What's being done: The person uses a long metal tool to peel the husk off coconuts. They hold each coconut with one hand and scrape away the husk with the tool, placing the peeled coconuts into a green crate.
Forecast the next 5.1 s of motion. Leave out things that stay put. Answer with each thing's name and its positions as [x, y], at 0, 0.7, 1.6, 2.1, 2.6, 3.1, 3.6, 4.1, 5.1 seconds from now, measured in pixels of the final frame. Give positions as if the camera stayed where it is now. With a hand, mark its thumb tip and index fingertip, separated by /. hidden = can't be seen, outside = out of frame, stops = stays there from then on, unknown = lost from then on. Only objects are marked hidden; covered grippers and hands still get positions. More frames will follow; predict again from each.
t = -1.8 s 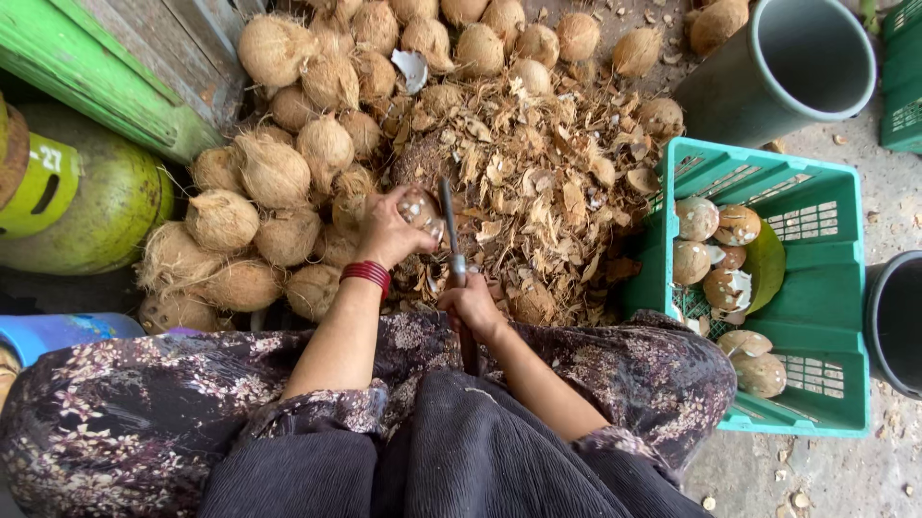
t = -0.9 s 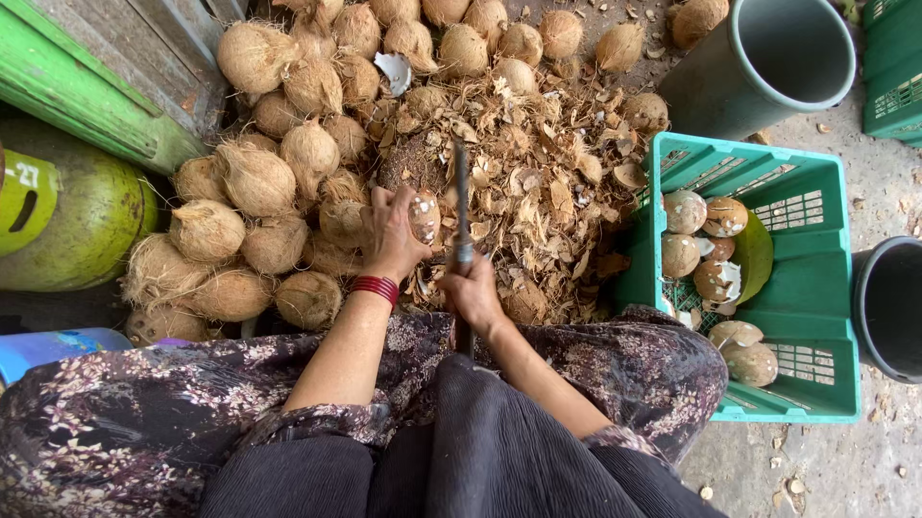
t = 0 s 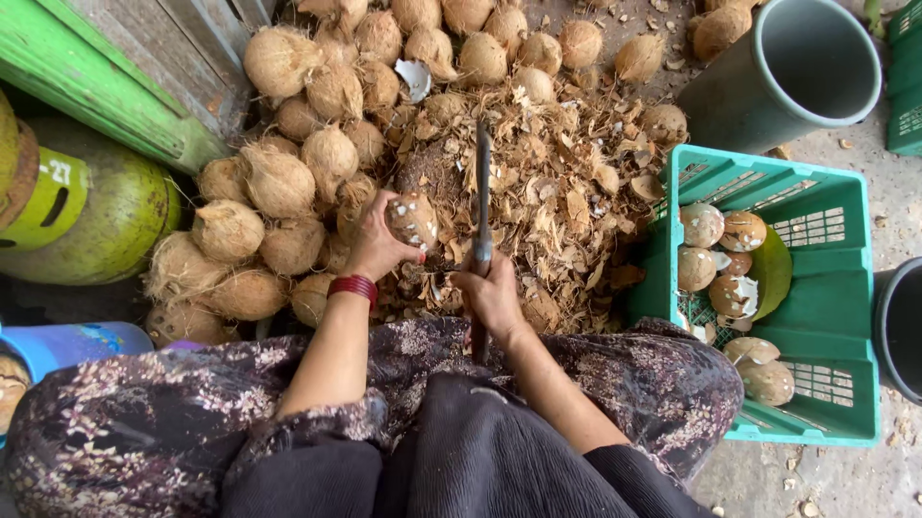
long metal cleaver with wooden handle: [481, 242] [478, 253] [486, 233] [474, 245] [471, 245] [475, 246] [468, 266] [486, 251] [464, 248]
brown coconut with white chipped spots: [411, 222] [423, 219] [419, 220] [408, 226] [418, 221] [416, 224] [410, 218] [430, 213] [428, 218]
left hand: [428, 254]/[401, 196] [436, 254]/[419, 189] [448, 247]/[402, 206] [434, 243]/[392, 207] [440, 243]/[386, 195] [439, 241]/[379, 191] [428, 235]/[390, 189] [451, 243]/[422, 179] [443, 237]/[430, 201]
right hand: [459, 277]/[465, 276] [457, 286]/[463, 277] [465, 280]/[472, 274] [460, 288]/[469, 283] [458, 288]/[463, 280] [456, 286]/[467, 277] [452, 302]/[457, 301] [457, 282]/[466, 281] [457, 285]/[462, 275]

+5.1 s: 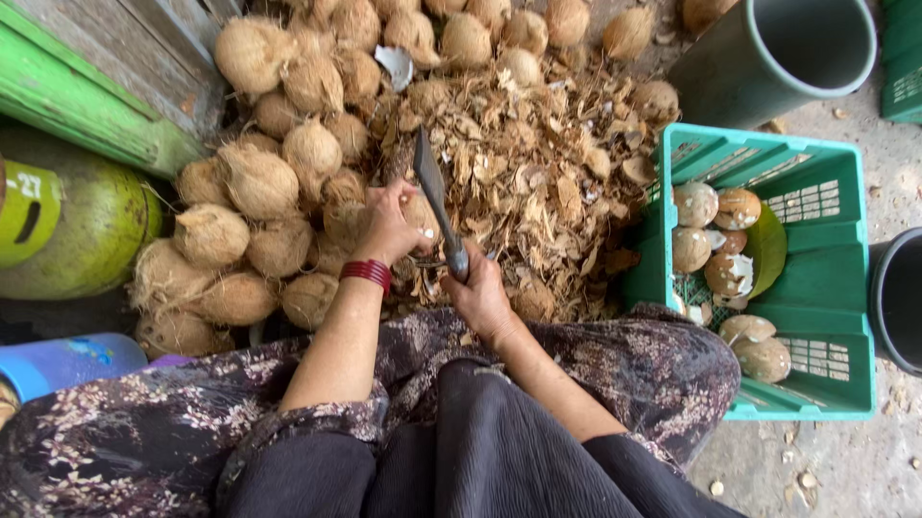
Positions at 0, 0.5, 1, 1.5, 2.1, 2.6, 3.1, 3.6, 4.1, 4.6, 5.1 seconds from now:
long metal cleaver with wooden handle: [452, 248] [449, 262] [453, 259] [456, 270] [464, 261] [482, 252] [467, 242] [465, 261] [476, 255] [487, 252] [501, 249]
brown coconut with white chipped spots: [415, 219] [413, 222] [415, 228] [415, 219] [423, 222] [411, 226] [411, 215] [401, 228] [389, 217] [409, 186] [423, 195]
left hand: [431, 238]/[416, 202] [428, 255]/[411, 193] [427, 259]/[413, 191] [441, 255]/[408, 173] [434, 262]/[424, 191] [424, 262]/[405, 193] [425, 253]/[404, 187] [413, 255]/[397, 182] [411, 231]/[382, 194] [431, 202]/[387, 163] [448, 223]/[394, 160]
right hand: [448, 286]/[452, 275] [446, 294]/[445, 280] [443, 289]/[450, 285] [448, 298]/[449, 288] [451, 298]/[457, 295] [462, 288]/[471, 291] [451, 292]/[461, 285] [453, 299]/[463, 289] [467, 294]/[474, 289] [468, 286]/[476, 282] [481, 280]/[488, 278]

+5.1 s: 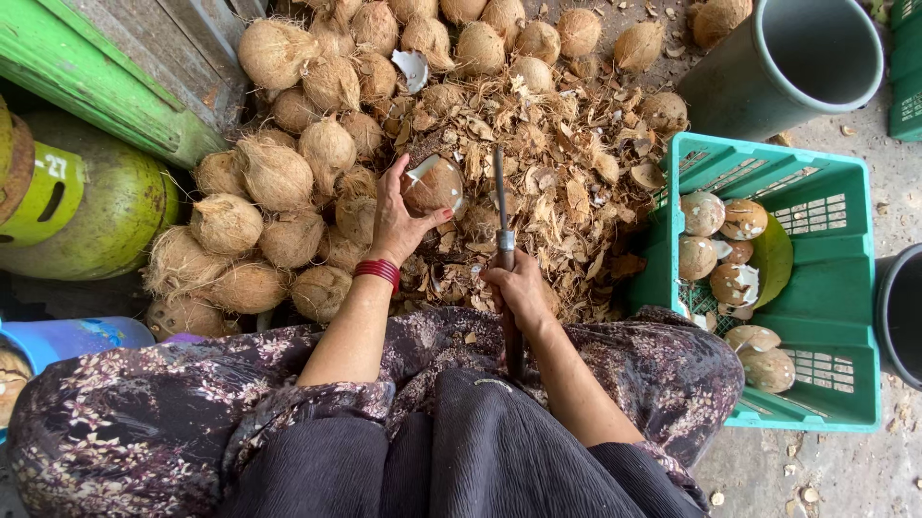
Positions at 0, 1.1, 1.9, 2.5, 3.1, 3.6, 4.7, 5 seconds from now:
long metal cleaver with wooden handle: [506, 242] [469, 251] [459, 249] [459, 258] [457, 255] [473, 251] [453, 229] [452, 223]
brown coconut with white chipped spots: [431, 187] [422, 213] [425, 209] [422, 216] [418, 212] [407, 216] [406, 202] [401, 199]
left hand: [455, 215]/[403, 152] [441, 241]/[407, 193] [440, 238]/[418, 179] [437, 241]/[414, 186] [450, 239]/[400, 184] [425, 252]/[385, 190] [419, 226]/[400, 178] [417, 216]/[401, 182]
right hand: [485, 272]/[492, 270] [453, 289]/[459, 280] [442, 277]/[447, 271] [436, 289]/[446, 289] [444, 285]/[451, 277] [456, 289]/[461, 282] [436, 266]/[442, 260] [439, 265]/[446, 261]

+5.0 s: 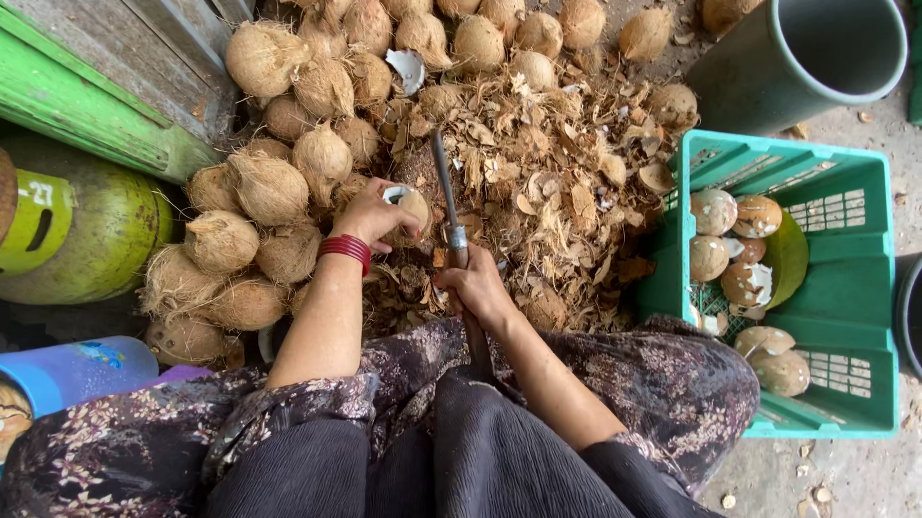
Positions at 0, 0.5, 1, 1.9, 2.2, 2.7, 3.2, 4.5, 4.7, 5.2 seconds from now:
long metal cleaver with wooden handle: [457, 236] [459, 233] [467, 225] [447, 255] [461, 242] [477, 247] [454, 249] [469, 262] [457, 271] [459, 262]
left hand: [419, 229]/[403, 193] [425, 234]/[401, 191] [433, 236]/[404, 185] [424, 215]/[385, 191] [443, 216]/[400, 186] [429, 207]/[384, 190] [431, 207]/[384, 185] [415, 226]/[391, 195] [404, 211]/[385, 177] [429, 242]/[390, 192]
right hand: [444, 279]/[451, 276] [446, 275]/[453, 271] [446, 268]/[455, 267] [438, 293]/[443, 284] [443, 284]/[456, 279] [458, 289]/[470, 285] [441, 288]/[449, 282] [452, 303]/[461, 294] [446, 310]/[453, 303] [445, 299]/[450, 298]

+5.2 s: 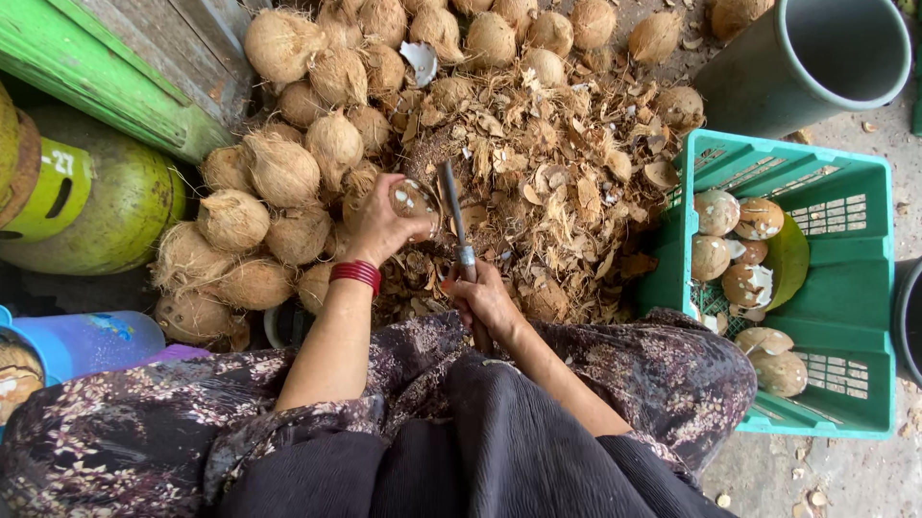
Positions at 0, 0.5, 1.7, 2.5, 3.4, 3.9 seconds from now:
brown coconut with white chipped spots: [412, 207] [421, 211] [414, 224] [420, 221] [415, 220] [424, 222]
left hand: [436, 232]/[400, 182] [445, 242]/[415, 185] [439, 254]/[401, 203] [443, 247]/[408, 196] [435, 249]/[400, 199] [448, 248]/[416, 186]
right hand: [450, 289]/[455, 288] [453, 286]/[457, 281] [443, 297]/[438, 276] [447, 300]/[456, 296] [445, 292]/[447, 286] [458, 302]/[462, 295]

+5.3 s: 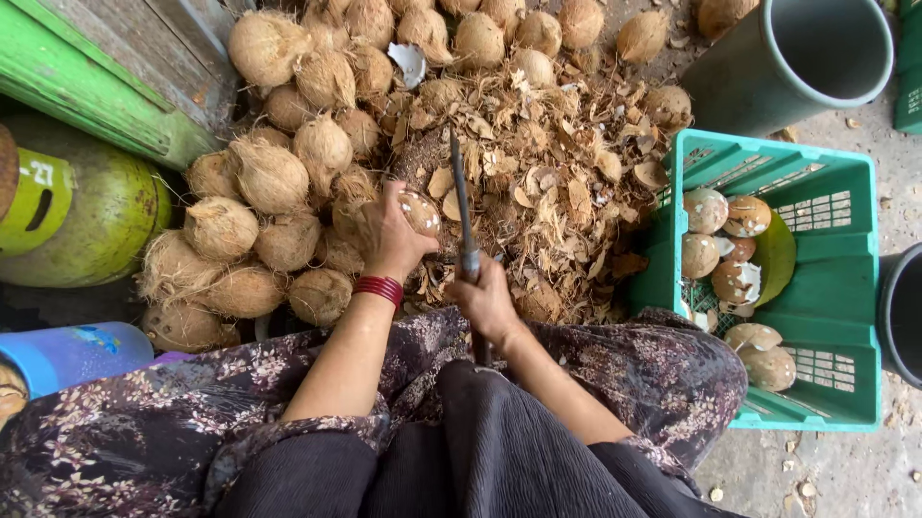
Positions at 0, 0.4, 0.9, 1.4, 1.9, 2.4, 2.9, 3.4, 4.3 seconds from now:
long metal cleaver with wooden handle: [470, 252] [472, 251] [460, 257] [467, 250] [462, 259] [472, 257] [489, 270] [480, 259] [675, 277]
brown coconut with white chipped spots: [415, 216] [416, 215] [416, 215] [414, 210] [403, 213] [392, 232] [470, 232] [687, 255] [743, 306]
left hand: [437, 244]/[407, 188] [434, 240]/[401, 185] [436, 245]/[403, 189] [435, 241]/[402, 183] [420, 246]/[393, 184] [377, 223]/[404, 202] [454, 224]/[463, 192] [689, 289]/[642, 195] [422, 215]/[378, 176]
right hand: [452, 293]/[458, 288] [455, 292]/[466, 286] [445, 295]/[457, 292] [451, 288]/[462, 283] [448, 296]/[456, 295] [457, 288]/[463, 286] [464, 299]/[471, 294] [459, 300]/[466, 295] [628, 279]/[621, 242]

